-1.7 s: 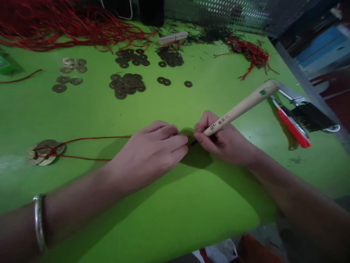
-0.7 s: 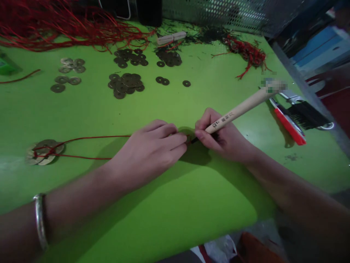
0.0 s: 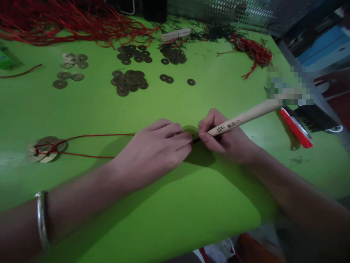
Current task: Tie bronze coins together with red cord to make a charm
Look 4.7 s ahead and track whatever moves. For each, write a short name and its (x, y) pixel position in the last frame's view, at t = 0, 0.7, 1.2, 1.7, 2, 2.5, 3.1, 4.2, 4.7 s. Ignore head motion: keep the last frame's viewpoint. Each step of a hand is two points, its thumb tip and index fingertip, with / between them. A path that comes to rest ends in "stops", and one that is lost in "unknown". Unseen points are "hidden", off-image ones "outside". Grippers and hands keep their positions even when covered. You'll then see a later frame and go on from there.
wooden-handled carving tool: (246, 117) (249, 117) (250, 123) (247, 121) (250, 126) (248, 127) (248, 121) (212, 147) (212, 147)
bronze coin charm on red cord: (48, 149) (48, 149) (48, 149) (48, 149) (48, 149) (48, 149) (48, 149) (28, 152) (7, 161)
left hand: (181, 144)/(190, 147) (181, 146)/(189, 148) (184, 148)/(189, 147) (182, 146)/(188, 146) (185, 149)/(190, 146) (184, 149)/(189, 147) (182, 146)/(188, 147) (184, 136)/(183, 135) (173, 127)/(169, 123)
right hand: (197, 138)/(206, 137) (195, 140)/(207, 140) (195, 140)/(207, 141) (195, 140)/(207, 142) (195, 143)/(207, 145) (195, 143)/(207, 144) (196, 139)/(206, 140) (268, 110)/(276, 95) (278, 120)/(284, 105)

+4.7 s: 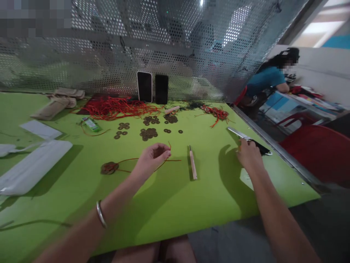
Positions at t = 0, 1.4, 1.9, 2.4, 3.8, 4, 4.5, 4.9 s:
red utility knife: hidden (204, 162) (203, 163) (202, 165) (187, 162) (187, 163) (187, 167) (191, 173)
left hand: (172, 153)/(170, 152) (168, 153)/(170, 140) (167, 154)/(169, 141) (166, 153)/(169, 141) (173, 156)/(175, 151) (172, 155)/(173, 153) (168, 157)/(170, 156) (171, 157)/(170, 156)
right hand: (241, 151)/(241, 141) (201, 164)/(189, 154) (200, 165)/(188, 155) (199, 167)/(188, 156) (185, 165)/(172, 153) (183, 167)/(172, 157) (180, 166)/(178, 169) (183, 167)/(181, 169)

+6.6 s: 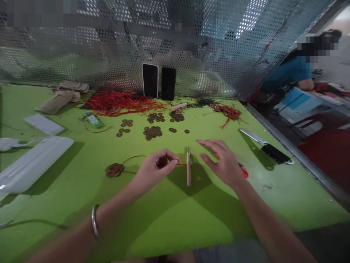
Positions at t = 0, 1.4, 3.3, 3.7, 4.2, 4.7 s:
bronze coin charm on red cord: (115, 170) (114, 168) (91, 187) (110, 172) (114, 163) (116, 161)
left hand: (179, 163)/(177, 165) (172, 166)/(173, 166) (98, 246)/(116, 250) (116, 172)/(118, 164) (125, 164)/(125, 164) (125, 159)/(127, 148)
right hand: (201, 155)/(199, 145) (252, 60)/(249, 45) (194, 236)/(176, 230) (201, 171)/(196, 164) (191, 166)/(186, 167) (187, 160)/(182, 157)

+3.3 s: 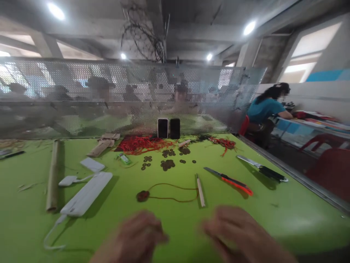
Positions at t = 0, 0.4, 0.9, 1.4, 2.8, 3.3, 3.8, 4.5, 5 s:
bronze coin charm on red cord: (143, 196) (144, 195) (145, 189) (147, 187) (148, 178) (145, 180) (169, 170) (160, 177) (159, 176)
left hand: (149, 240)/(161, 242) (146, 197)/(146, 191) (151, 191)/(150, 192) (152, 186)/(152, 177) unknown
right hand: (214, 234)/(200, 229) (214, 194)/(208, 188) (204, 189)/(200, 192) (200, 183)/(195, 182) (152, 176)/(152, 179) (149, 179)/(151, 180) (164, 172)/(164, 174) (164, 178)/(165, 184) (164, 178)/(164, 183)

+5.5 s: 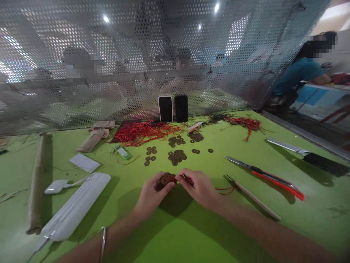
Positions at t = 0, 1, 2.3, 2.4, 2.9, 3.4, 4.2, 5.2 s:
bronze coin charm on red cord: (166, 180) (163, 181) (156, 179) (157, 179) (156, 180) (160, 182) (164, 184) (163, 185)
left hand: (175, 184)/(173, 179) (170, 179)/(168, 181) (163, 176)/(161, 176) (165, 177)/(162, 178) (167, 177)/(163, 179) (170, 179)/(165, 182) (174, 183)/(169, 186) (169, 184)/(167, 188)
right hand: (177, 178)/(177, 183) (183, 179)/(184, 185) (231, 158)/(231, 162) (233, 158)/(233, 161) (238, 164)/(241, 168) (224, 157)/(220, 157) (177, 143)/(179, 140) (168, 123)/(166, 112)

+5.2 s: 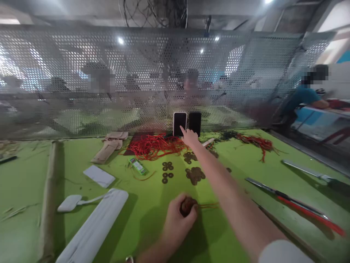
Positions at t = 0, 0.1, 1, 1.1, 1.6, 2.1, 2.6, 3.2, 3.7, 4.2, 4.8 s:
bronze coin: hidden hidden hidden hidden hidden hidden hidden (183, 155) (172, 178) stops
right hand: (182, 137)/(181, 127) (182, 137)/(182, 127) (190, 156)/(189, 156) (189, 157)/(189, 155) (189, 156)/(189, 156) (193, 158)/(192, 156) (196, 150)/(191, 150) (183, 156)/(180, 152) (176, 181)/(169, 182) (189, 162)/(184, 163) (191, 155)/(190, 152)

